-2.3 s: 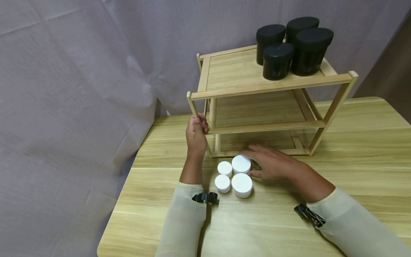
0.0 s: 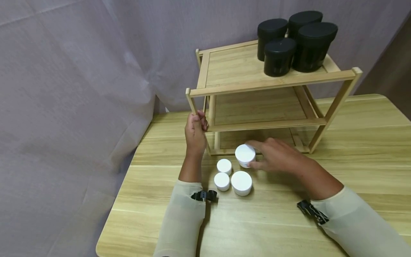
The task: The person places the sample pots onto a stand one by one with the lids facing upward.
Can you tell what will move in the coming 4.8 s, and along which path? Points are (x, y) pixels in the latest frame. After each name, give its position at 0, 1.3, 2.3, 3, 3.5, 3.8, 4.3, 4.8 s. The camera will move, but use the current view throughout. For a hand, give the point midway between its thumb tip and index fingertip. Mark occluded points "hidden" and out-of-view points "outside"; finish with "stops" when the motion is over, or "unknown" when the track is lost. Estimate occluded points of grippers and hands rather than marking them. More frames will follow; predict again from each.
large white sample pot: (245, 156) (252, 151) (258, 149) (264, 145) (267, 144) (267, 144) (268, 138) (268, 118)
right hand: (253, 156) (259, 149) (266, 148) (273, 146) (272, 145) (274, 145) (273, 139) (276, 119)

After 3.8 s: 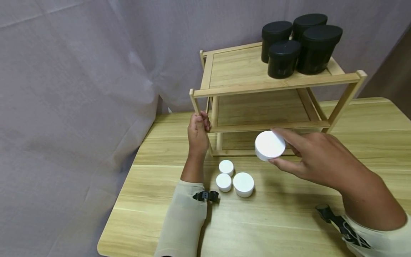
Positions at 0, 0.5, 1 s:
large white sample pot: (270, 146) (271, 140) (272, 119)
right hand: (277, 147) (276, 140) (280, 120)

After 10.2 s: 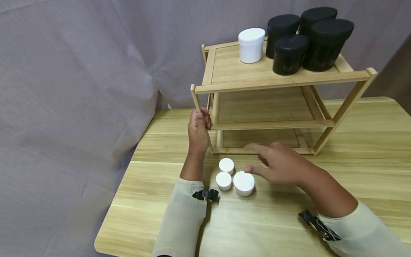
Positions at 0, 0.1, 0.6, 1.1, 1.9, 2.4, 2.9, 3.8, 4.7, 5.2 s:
large white sample pot: (244, 183) (244, 183) (244, 183) (244, 183) (244, 184) (244, 184) (245, 183) (246, 177) (245, 164) (247, 159)
right hand: (248, 159) (247, 164) (247, 175) (248, 179) (250, 187) (250, 187) (251, 185) (251, 180) (249, 164) (251, 159)

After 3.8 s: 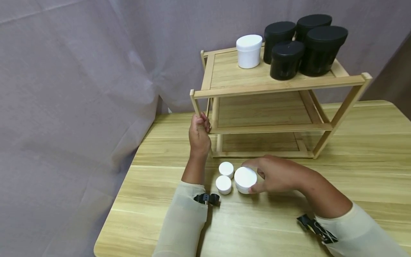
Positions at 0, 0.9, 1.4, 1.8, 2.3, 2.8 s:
large white sample pot: (245, 180) (244, 167) (246, 163) (247, 161) (250, 151) (247, 131)
right hand: (250, 183) (248, 167) (250, 162) (252, 161) (254, 153) (252, 131)

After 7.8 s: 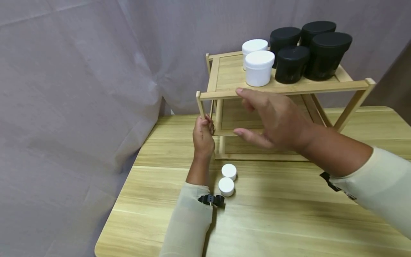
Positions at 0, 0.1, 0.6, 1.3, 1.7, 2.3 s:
right hand: (245, 111) (245, 114) (250, 120) (244, 137) (239, 147) (241, 148)

